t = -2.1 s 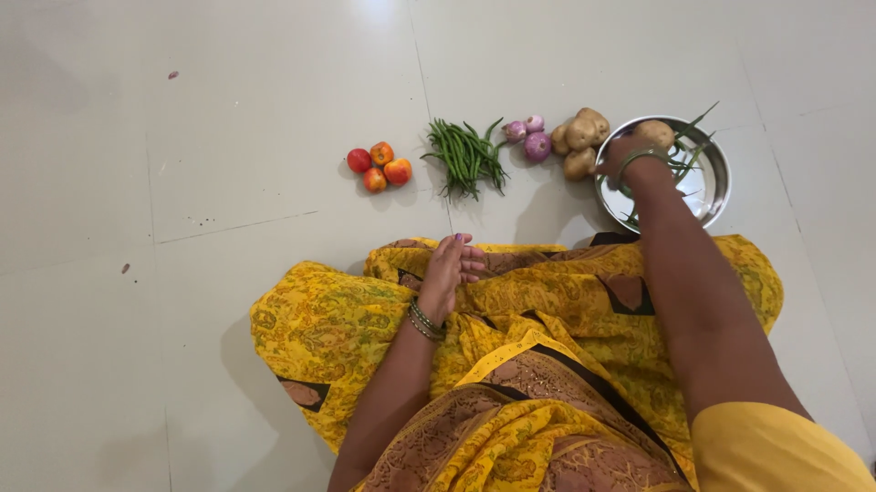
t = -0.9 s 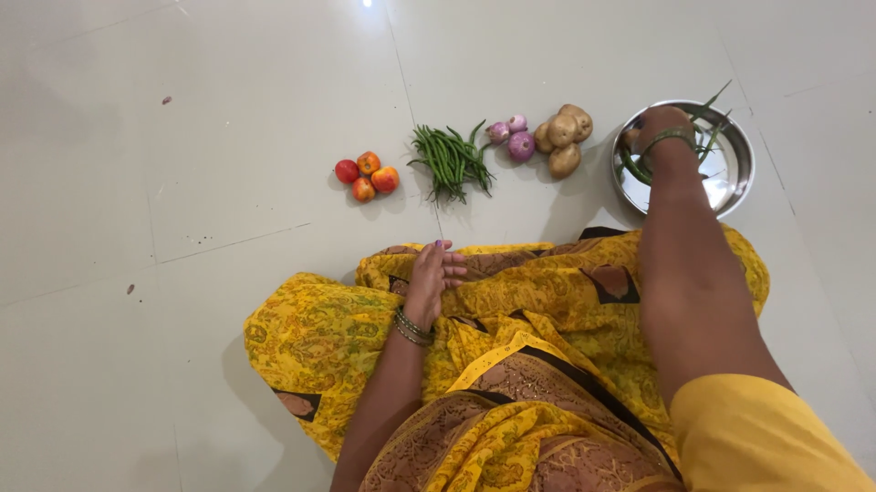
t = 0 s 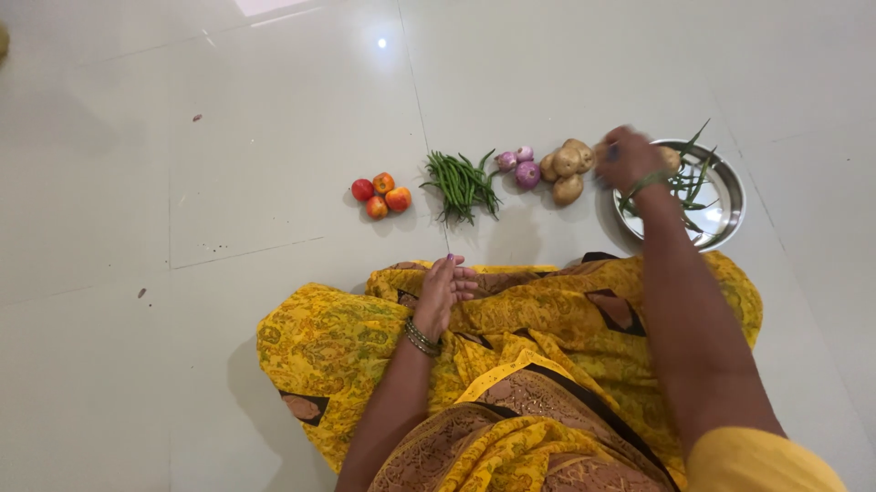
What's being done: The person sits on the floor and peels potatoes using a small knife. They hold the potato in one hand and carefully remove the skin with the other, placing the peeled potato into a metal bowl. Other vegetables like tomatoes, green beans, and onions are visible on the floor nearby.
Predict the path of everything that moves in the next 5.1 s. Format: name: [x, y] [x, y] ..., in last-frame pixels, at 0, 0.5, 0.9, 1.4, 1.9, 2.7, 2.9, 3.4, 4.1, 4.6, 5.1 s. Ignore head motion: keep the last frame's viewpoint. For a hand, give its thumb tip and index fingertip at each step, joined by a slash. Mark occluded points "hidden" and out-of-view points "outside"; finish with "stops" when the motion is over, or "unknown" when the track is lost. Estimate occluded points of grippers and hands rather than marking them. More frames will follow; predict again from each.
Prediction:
small brown potato: [602, 154] [460, 284] [459, 286] [457, 287] [453, 283] [446, 277] [446, 276] [447, 273] [448, 274] [450, 270] [452, 267]
small blue-grey cloth: [612, 152] [470, 272] [468, 265] [466, 257] [441, 295] [452, 274] [443, 276] [457, 268] [457, 266] [447, 278] [458, 262]
left hand: [451, 257]/[464, 261] [446, 256]/[465, 265] [418, 253]/[453, 261] [432, 255]/[458, 268] [419, 255]/[450, 267] [426, 254]/[450, 260] [422, 250]/[450, 254] [422, 251]/[451, 253] [420, 252]/[450, 254] [435, 249]/[456, 251] [450, 260]/[455, 249]
right hand: [599, 165]/[608, 146] [458, 280]/[454, 260] [454, 301]/[432, 275] [466, 262]/[463, 241] [447, 295]/[435, 275] [457, 273]/[447, 262] [450, 278]/[441, 269] [457, 277]/[450, 257] [456, 277]/[451, 259] [451, 277]/[439, 258] [468, 267]/[458, 249]

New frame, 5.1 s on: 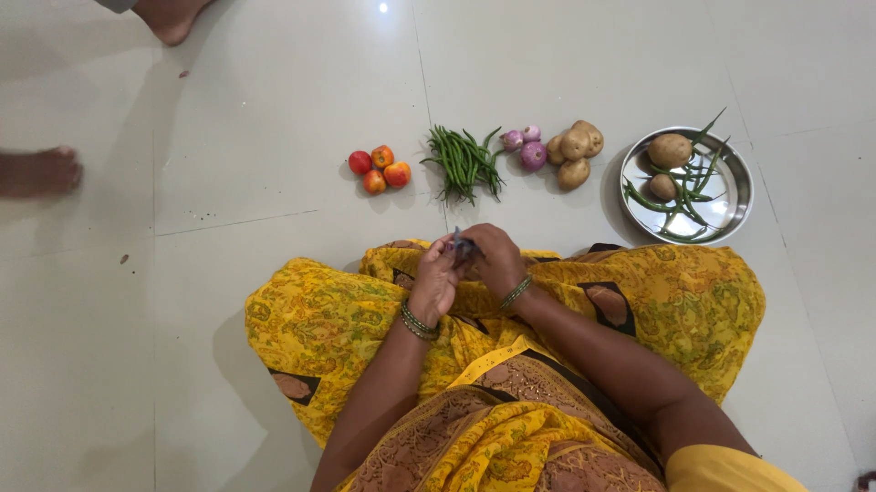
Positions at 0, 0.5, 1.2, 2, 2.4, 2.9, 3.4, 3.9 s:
small brown potato: [454, 251] [461, 248] [461, 245] [459, 242] [458, 241] [456, 240] [453, 243] [448, 234]
small blue-grey cloth: [463, 247] [474, 237] [472, 229] [475, 226] [453, 245] [473, 231] [464, 237] [459, 241]
right hand: [472, 252]/[463, 233] [479, 242]/[472, 226] [478, 237]/[472, 224] [476, 235]/[472, 223] [459, 255]/[454, 233] [474, 238]/[471, 225] [470, 243]/[464, 224] [469, 246]/[463, 229]

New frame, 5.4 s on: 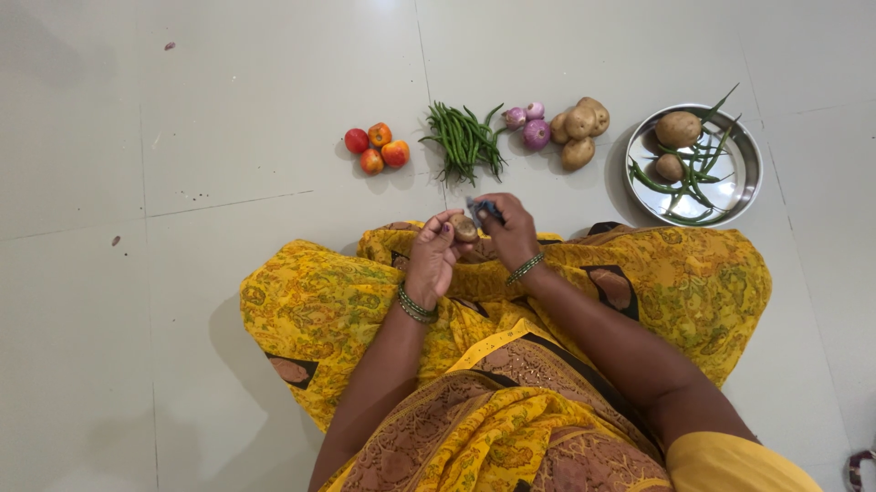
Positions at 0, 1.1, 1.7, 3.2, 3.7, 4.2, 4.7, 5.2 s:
small brown potato: [463, 228] [454, 226] [448, 221] [450, 216] [459, 225] [454, 224] [449, 216] [464, 229]
small blue-grey cloth: [482, 212] [465, 225] [457, 227] [460, 225] [474, 214] [462, 218] [465, 220] [475, 212]
right hand: [481, 215]/[477, 204] [476, 230]/[467, 218] [461, 241]/[462, 225] [464, 235]/[465, 224] [473, 222]/[476, 214] [467, 229]/[466, 218] [466, 230]/[468, 219] [475, 218]/[476, 212]

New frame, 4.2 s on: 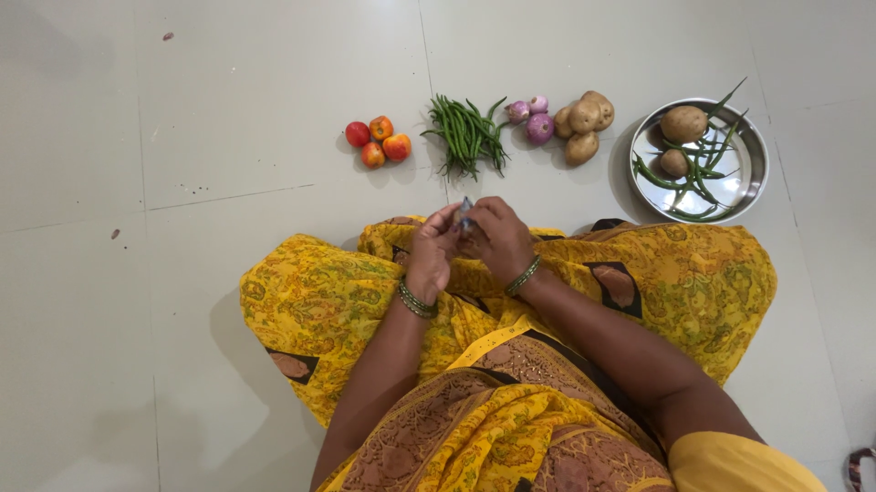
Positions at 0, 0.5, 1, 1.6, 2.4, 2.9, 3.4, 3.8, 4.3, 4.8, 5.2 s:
small blue-grey cloth: [464, 215] [467, 217] [477, 208] [480, 220] [470, 227] [483, 216] [471, 215] [477, 220] [477, 211] [462, 221] [479, 213]

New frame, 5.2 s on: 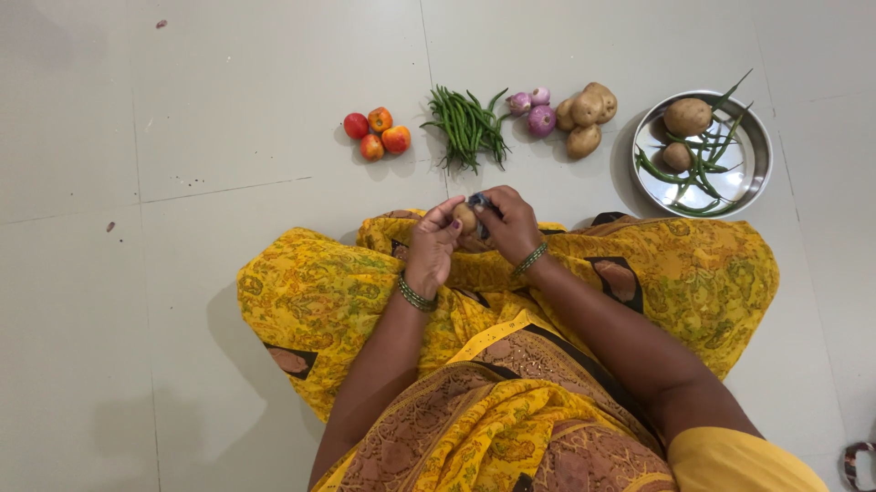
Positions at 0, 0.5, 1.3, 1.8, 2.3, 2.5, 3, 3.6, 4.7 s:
small blue-grey cloth: [479, 208] [465, 211] [464, 212] [482, 211] [469, 210] [482, 206] [481, 208] [456, 221] [477, 204]
right hand: [478, 208]/[477, 200] [468, 221]/[466, 208] [473, 220]/[463, 205] [482, 207]/[480, 203] [478, 214]/[471, 202] [481, 206]/[480, 201] [484, 211]/[477, 191] [466, 231]/[457, 209] [483, 209]/[477, 198]

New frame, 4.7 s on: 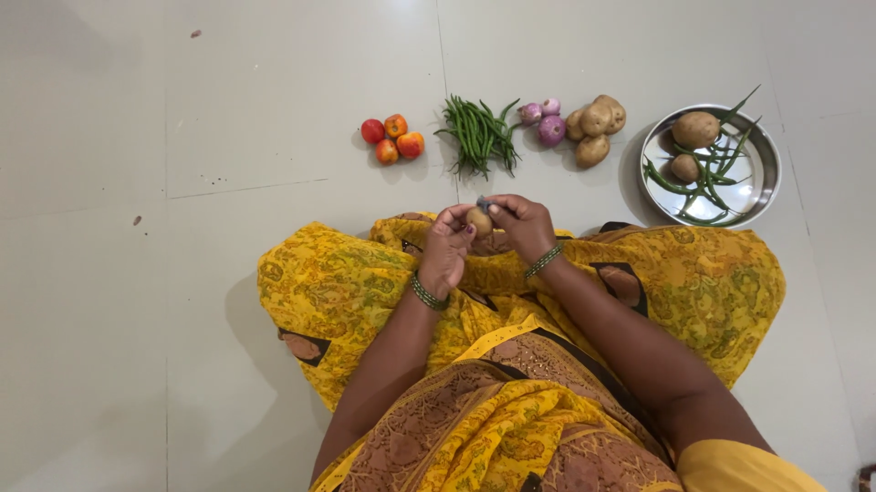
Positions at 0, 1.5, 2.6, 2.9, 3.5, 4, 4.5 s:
small brown potato: [478, 221] [473, 227] [457, 220] [469, 223] [455, 213] [458, 214] [469, 223]
small blue-grey cloth: [485, 205] [474, 207] [462, 210] [470, 205] [464, 215] [470, 214] [471, 208]
left hand: [474, 224]/[471, 209] [474, 229]/[468, 214] [461, 216]/[456, 209] [469, 224]/[465, 208] [457, 218]/[452, 206] [461, 218]/[456, 206] [474, 226]/[467, 212]
right hand: [490, 210]/[484, 199] [480, 210]/[474, 202] [468, 228]/[465, 207] [477, 210]/[473, 198] [470, 224]/[470, 212] [474, 221]/[474, 212] [478, 213]/[478, 205]

